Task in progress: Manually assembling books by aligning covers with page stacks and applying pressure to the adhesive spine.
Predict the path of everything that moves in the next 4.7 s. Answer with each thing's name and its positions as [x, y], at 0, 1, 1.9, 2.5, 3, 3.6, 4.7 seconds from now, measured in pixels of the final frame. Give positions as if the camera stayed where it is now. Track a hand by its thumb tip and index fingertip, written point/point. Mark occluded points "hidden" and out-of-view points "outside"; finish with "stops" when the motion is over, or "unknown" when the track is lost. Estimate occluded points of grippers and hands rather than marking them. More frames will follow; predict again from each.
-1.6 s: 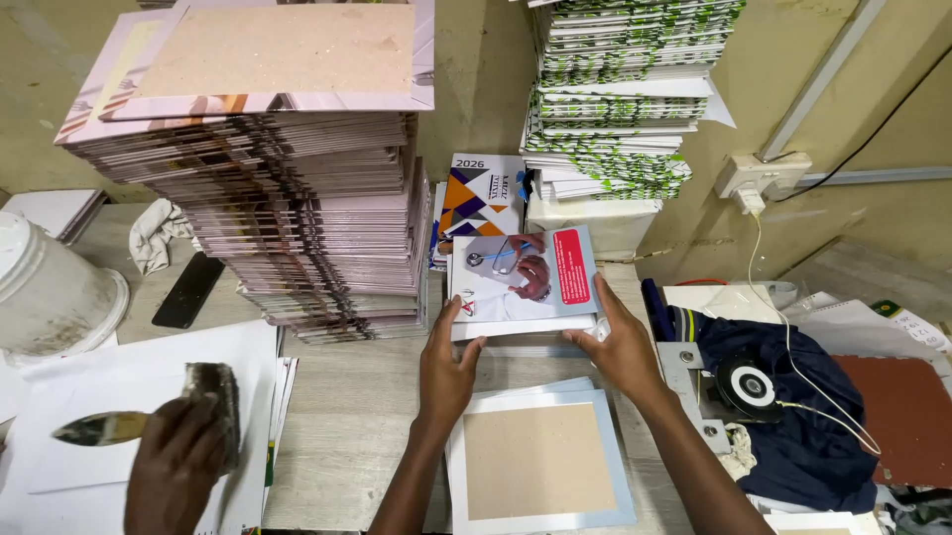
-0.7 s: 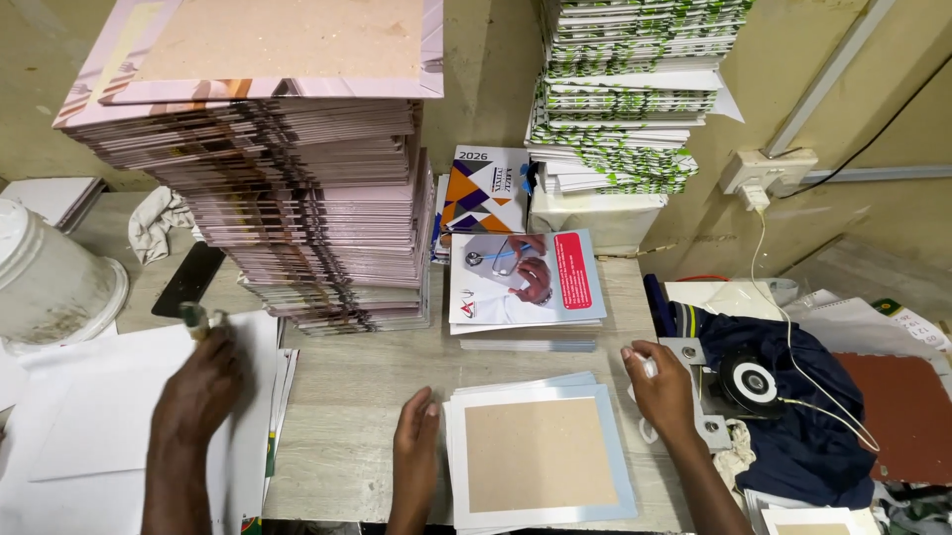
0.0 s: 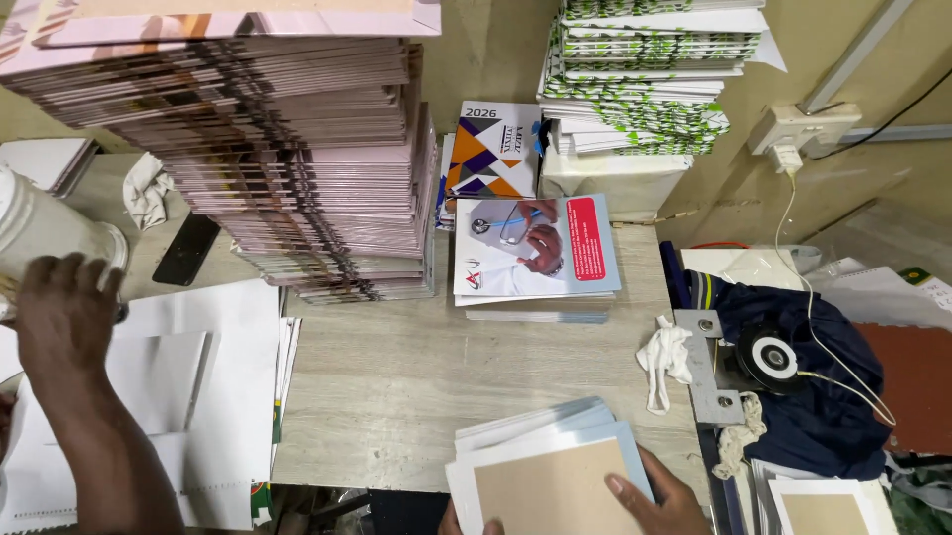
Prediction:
stack of blue-edged cover boards: [550, 479] [552, 424] [548, 461] [536, 428] [532, 382] stops
doctor-print book cover: hidden hidden hidden [536, 429] [532, 386] stops
white paper sheet: hidden hidden hidden hidden [350, 369] [505, 439] [551, 466]
left hand: [174, 383]/[223, 363] [504, 478]/[444, 364] [510, 456]/[451, 394] [495, 384]/[431, 350] [389, 378]/[360, 352] [477, 494]/[488, 431] [468, 458]/[462, 463]
right hand: [611, 470]/[619, 439] [599, 479]/[637, 361] [592, 453]/[642, 397] [572, 381]/[612, 355] [635, 382]/[634, 375] [557, 407]/[558, 374] [645, 437]/[648, 443]

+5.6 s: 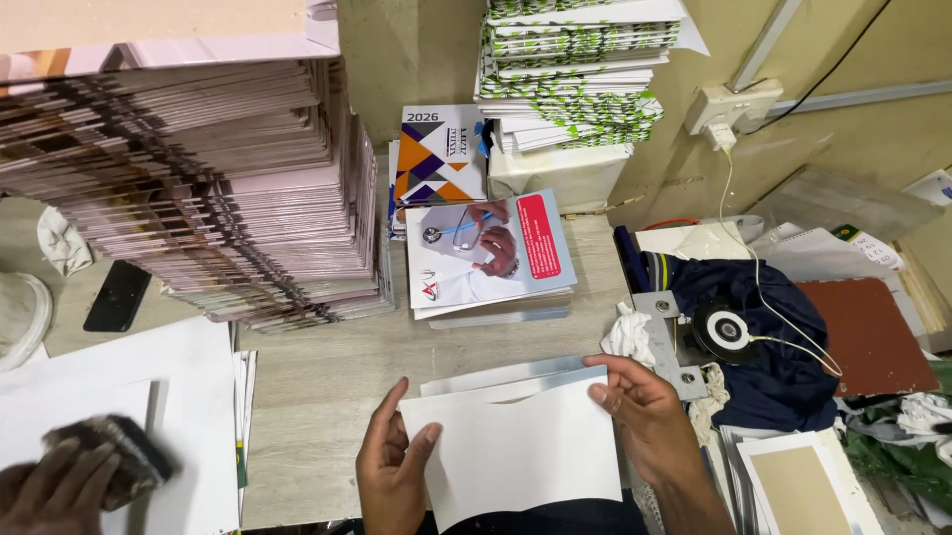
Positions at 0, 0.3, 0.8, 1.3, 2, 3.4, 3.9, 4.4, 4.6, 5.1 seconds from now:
white wiping cloth: [629, 336] [629, 336] [629, 336] [629, 336] [629, 336] [611, 328] [553, 351] [422, 494] [407, 386] [504, 384]
white paper sheet: [513, 446] [514, 454] [517, 461] [531, 475] [524, 469] [509, 435] stops
left hand: [434, 425]/[400, 383] [425, 442]/[413, 417] [422, 447]/[416, 427] [426, 449]/[433, 431] [420, 451]/[423, 433] [564, 429]/[523, 375] [616, 512]/[586, 430] [609, 483]/[597, 446] [583, 502]/[604, 455] [448, 426]/[482, 408]
right hand: [593, 388]/[587, 359] [603, 397]/[592, 384] [607, 397]/[597, 391] [615, 398]/[610, 399] [610, 399]/[606, 401] [611, 346]/[609, 330] [558, 357]/[555, 349] [449, 518]/[419, 523] [416, 402]/[408, 398] [526, 396]/[511, 393]

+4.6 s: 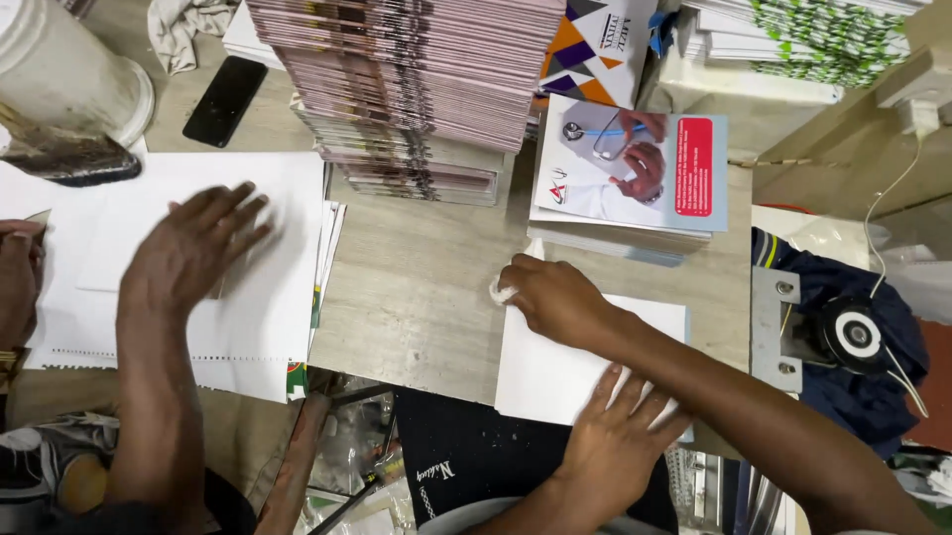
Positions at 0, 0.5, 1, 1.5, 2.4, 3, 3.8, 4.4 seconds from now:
white wiping cloth: [510, 279] [622, 308] [496, 393] [593, 410] [803, 412] [778, 392] [746, 366] [787, 378]
doctor-print book cover: [595, 364] [595, 364] [606, 363] [600, 361] [600, 370] [590, 358] [584, 355] [655, 271]
white paper sheet: [591, 364] [591, 364] [601, 364] [598, 364] [597, 370] [588, 356] [580, 354] [656, 272]
left hand: [655, 443]/[693, 409] [565, 329]/[594, 324] [539, 273]/[552, 288] [537, 274]/[529, 304] [546, 276]/[552, 295] [656, 463]/[642, 406] [527, 318]/[484, 279] [576, 274]/[524, 197]
right hand: [513, 298]/[505, 291] [640, 327]/[623, 319] [480, 419]/[499, 413] [616, 428]/[631, 440] [818, 402]/[829, 449] [493, 319]/[521, 332] [730, 327]/[763, 301] [762, 258]/[791, 203]

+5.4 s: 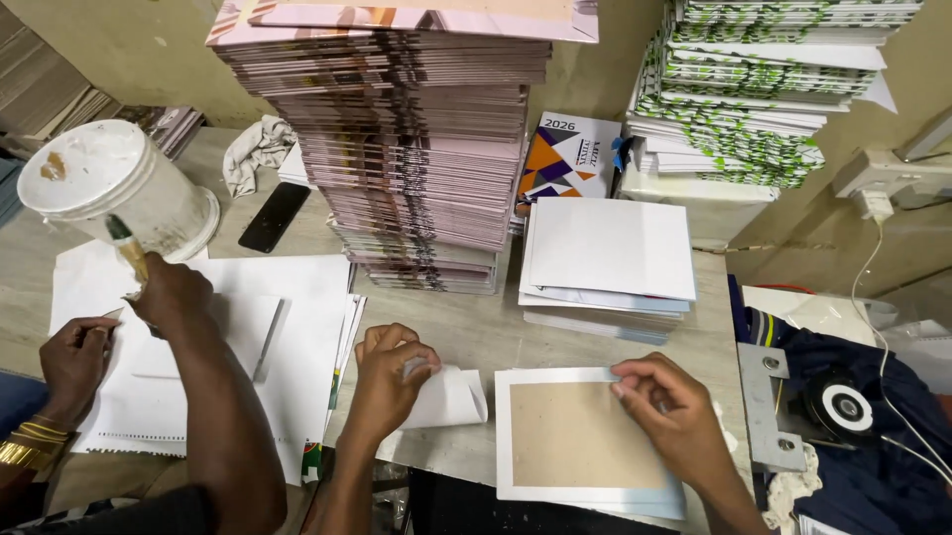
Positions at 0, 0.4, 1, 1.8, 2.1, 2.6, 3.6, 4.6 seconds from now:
white paper sheet: [443, 398] [489, 493] [569, 469] [583, 438] [591, 449] [600, 467] [600, 475] [596, 446]
left hand: [440, 366]/[438, 369] [464, 444]/[465, 442] [495, 440]/[477, 445] [511, 393]/[494, 354] [509, 403]/[498, 368] [522, 416]/[522, 402] [513, 424]/[511, 418] [644, 463]/[610, 382]
right hand: [616, 392]/[613, 374] [522, 476]/[503, 457] [667, 486]/[675, 483] [657, 391]/[669, 348] [675, 392]/[671, 375] [686, 406]/[696, 411] [696, 422]/[701, 430] [663, 381]/[666, 404]

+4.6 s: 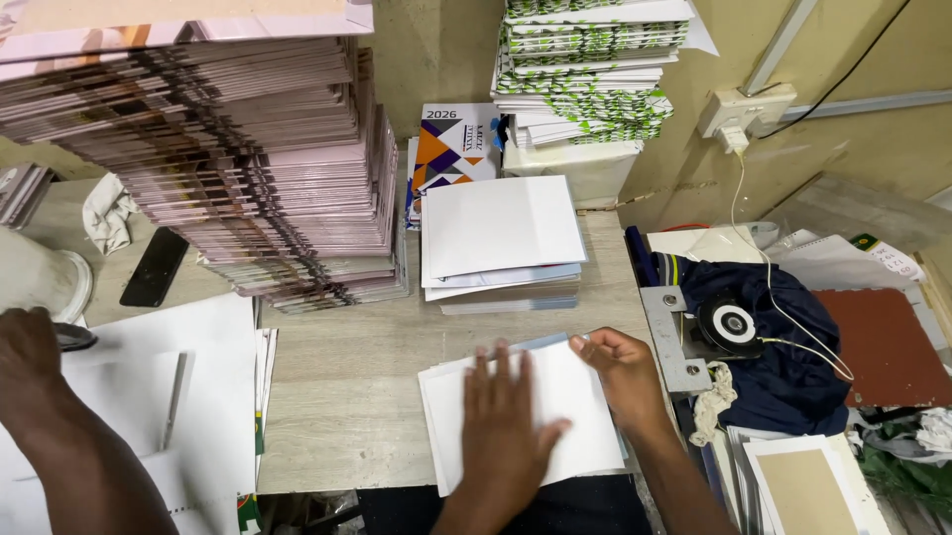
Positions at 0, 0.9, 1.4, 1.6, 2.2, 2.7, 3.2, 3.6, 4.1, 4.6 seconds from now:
white wiping cloth: hidden [631, 347] [532, 350] [430, 347] [419, 425] [564, 400] [448, 433] [569, 409] [515, 469] [573, 341]
doctor-print book cover: [524, 416] [524, 416] [524, 416] [524, 416] [524, 416] [502, 387] [522, 384] [513, 388] [515, 416] [520, 420]
white paper sheet: [524, 416] [522, 425] [522, 425] [522, 425] [522, 425] [502, 387] [522, 384] [513, 388] [515, 416] [520, 420]
left hand: [570, 420]/[524, 352] [581, 423]/[534, 362] [604, 456]/[606, 432] [589, 478]/[607, 438] [597, 484]/[611, 438] [484, 374]/[492, 352] [452, 346]/[452, 351] [453, 348]/[454, 351] [457, 364]/[457, 357] [580, 480]/[565, 401]
right hand: [573, 340]/[579, 360] [626, 354]/[631, 341] [538, 353]/[546, 347] [443, 378]/[445, 376] [443, 423]/[439, 426] [571, 401]/[574, 382] [444, 476]/[437, 480] [560, 425]/[564, 418] [505, 475]/[504, 468] [580, 337]/[592, 340]

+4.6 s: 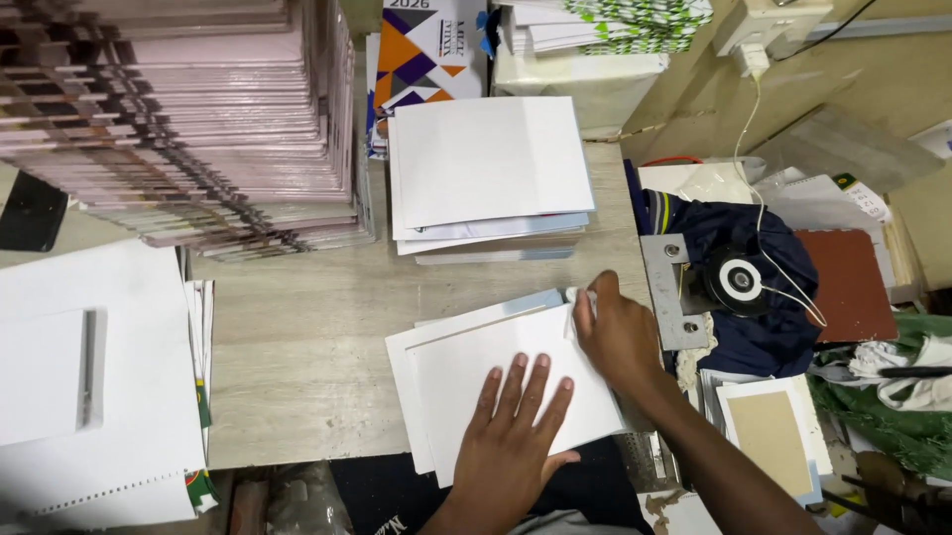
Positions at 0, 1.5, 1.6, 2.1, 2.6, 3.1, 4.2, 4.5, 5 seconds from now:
white wiping cloth: [577, 309] [398, 391] [426, 385] [563, 356] [580, 371] [612, 346] [635, 355] stops
doctor-print book cover: hidden hidden hidden hidden hidden hidden [498, 211] [498, 211] [503, 235]
doctor-print book cover: [492, 162] [492, 162] [492, 162] [492, 162] [492, 162] [492, 162] [492, 162] [492, 162] [499, 189]
doctor-print book cover: [515, 391] [515, 391] [515, 391] [515, 391] [515, 391] [510, 394] [510, 146] [509, 145] [510, 155]
left hand: [578, 460]/[568, 380] [545, 454]/[565, 418] [552, 461]/[563, 421] [486, 394]/[445, 334] [480, 396]/[427, 333] [438, 408]/[392, 364] [447, 220]/[399, 187] [445, 189]/[392, 166] [421, 193]/[391, 178]
right hand: [581, 300]/[594, 303] [401, 365]/[416, 363] [410, 392]/[416, 395] [556, 346]/[566, 340] [581, 348]/[591, 343] [612, 342]/[630, 333] [599, 183]/[612, 159] [571, 168]/[577, 153] [573, 180]/[572, 164]

